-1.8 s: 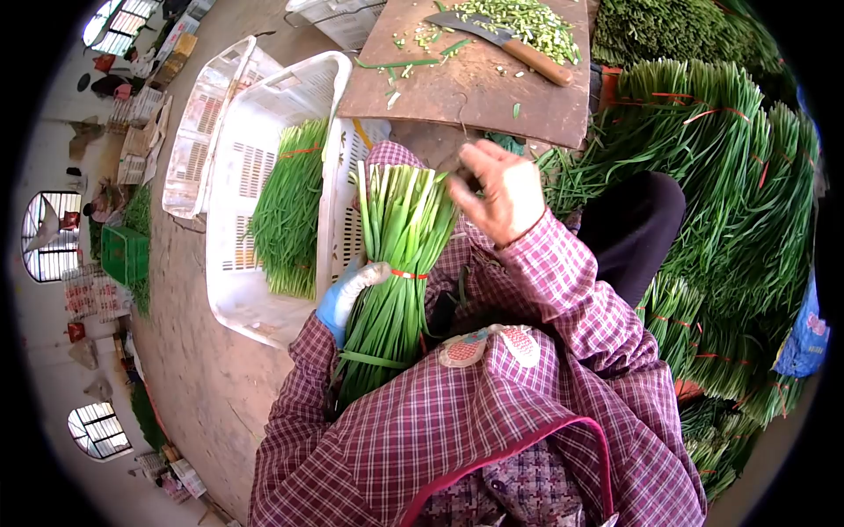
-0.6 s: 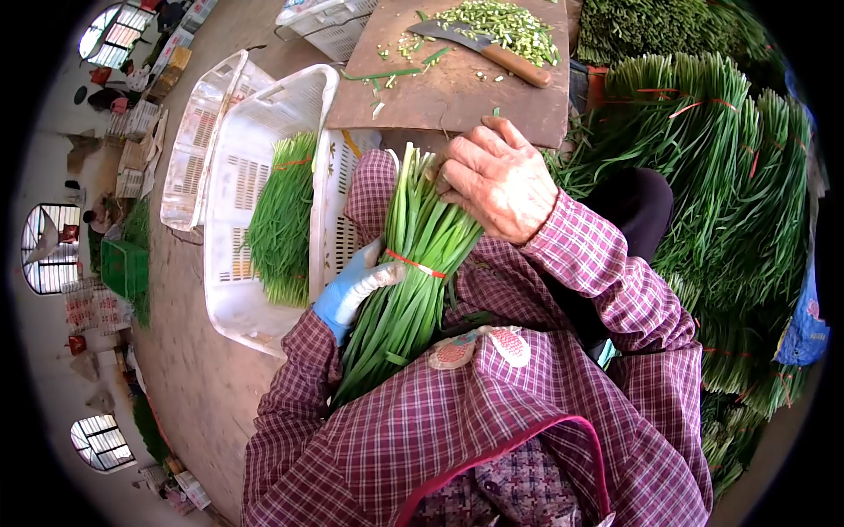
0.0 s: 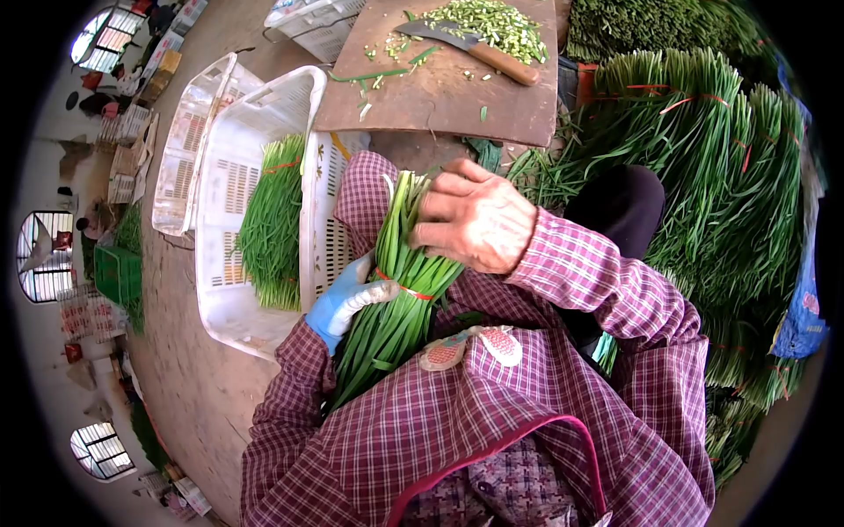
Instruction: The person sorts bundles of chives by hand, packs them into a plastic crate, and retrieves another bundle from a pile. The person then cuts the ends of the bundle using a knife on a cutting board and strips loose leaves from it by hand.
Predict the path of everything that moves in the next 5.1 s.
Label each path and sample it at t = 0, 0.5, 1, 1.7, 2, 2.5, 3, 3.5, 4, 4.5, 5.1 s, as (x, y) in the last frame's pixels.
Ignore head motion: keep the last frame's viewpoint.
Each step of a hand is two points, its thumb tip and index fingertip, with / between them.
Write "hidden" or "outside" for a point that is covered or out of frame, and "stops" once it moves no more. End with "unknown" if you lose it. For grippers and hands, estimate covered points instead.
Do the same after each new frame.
left hand: (399, 283)/(398, 247) (385, 296)/(389, 271) (396, 292)/(403, 273) (388, 299)/(394, 270) (352, 246)/(353, 228) (254, 154)/(258, 125) (245, 138)/(258, 107) (229, 143)/(250, 106) (254, 143)/(280, 119) (282, 140)/(309, 116) (298, 126)/(316, 100)
right hand: (441, 246)/(433, 231) (569, 104)/(565, 91) (425, 252)/(411, 247) (561, 84)/(554, 73) (486, 142)/(494, 133) (341, 212)/(355, 190) (313, 235)/(340, 114) (344, 234)/(343, 130) (376, 175)/(381, 144) (337, 127)/(338, 111) (349, 112)/(363, 101)

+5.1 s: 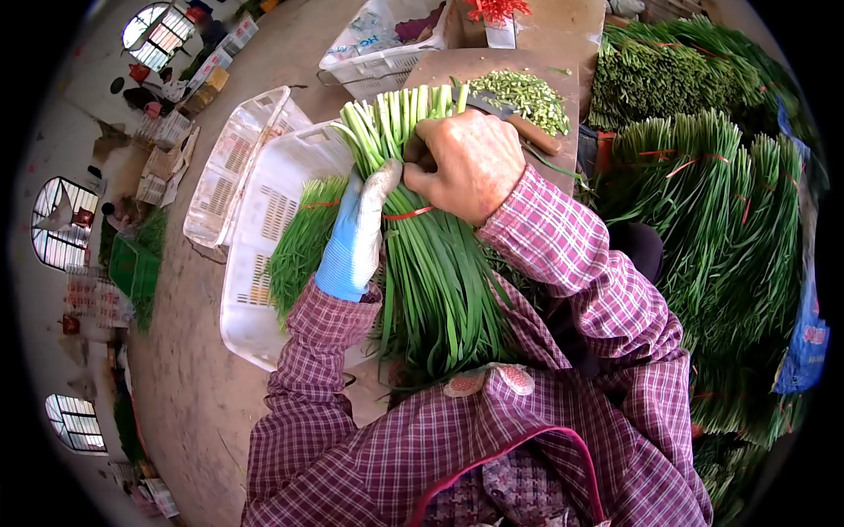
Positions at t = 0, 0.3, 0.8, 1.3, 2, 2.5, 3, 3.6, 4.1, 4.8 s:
left hand: (380, 166)/(388, 148) (384, 165)/(384, 142) (357, 174)/(374, 162) (386, 157)/(385, 134) (387, 147)/(386, 125) (378, 82)/(410, 52) (375, 96)/(408, 79) (363, 99)/(409, 92) (364, 98)/(413, 88) (337, 127)/(389, 99)
right hand: (419, 163)/(430, 156) (413, 145)/(437, 127) outside (443, 226)/(454, 207) (481, 169)/(500, 105) (437, 78)/(437, 46) (456, 146)/(442, 102) (444, 271)/(451, 244) (443, 163)/(449, 142) (480, 126)/(499, 119)

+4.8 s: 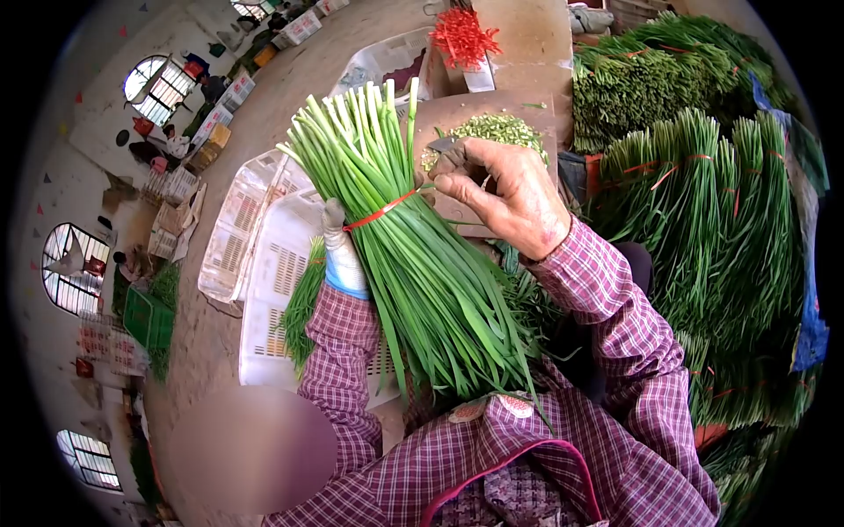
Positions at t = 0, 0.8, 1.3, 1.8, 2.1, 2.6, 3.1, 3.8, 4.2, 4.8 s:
left hand: (327, 202)/(372, 167) (338, 213)/(385, 167) (342, 213)/(386, 171) (341, 221)/(371, 179) (334, 243)/(399, 200) (341, 242)/(396, 198) (349, 242)/(394, 201) (358, 254)/(410, 219) (302, 177)/(312, 86) (404, 327)/(445, 279)
right hand: (444, 189)/(462, 178) (407, 189)/(412, 179) (395, 183)/(395, 159) (385, 153)/(395, 128) outside (416, 211)/(416, 200) (407, 237)/(419, 227) (506, 35)/(484, 54) (523, 95)/(487, 134) (437, 304)/(416, 295)

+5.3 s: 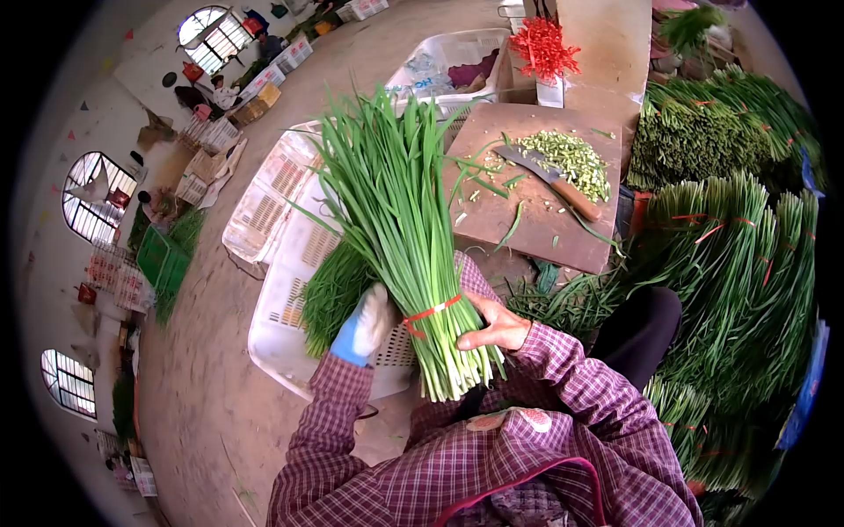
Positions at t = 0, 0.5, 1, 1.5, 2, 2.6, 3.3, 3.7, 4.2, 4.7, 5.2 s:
left hand: (372, 289)/(398, 269) (395, 255)/(396, 234) (373, 259)/(379, 240) (427, 260)/(413, 237) (409, 269)/(408, 254) (414, 274)/(410, 254) (404, 273)/(410, 257) (442, 280)/(413, 246) (405, 273)/(399, 250) (392, 293)/(382, 268) (379, 296)/(393, 257)
right hand: (457, 348)/(443, 291) (416, 234)/(431, 201) (466, 235)/(462, 222) (444, 270)/(470, 222) (468, 260)/(461, 241) (474, 259)/(474, 246) (481, 262)/(474, 254) (467, 265)/(472, 246) (476, 264)/(474, 250) (571, 205)/(548, 192) (498, 378)/(481, 369)

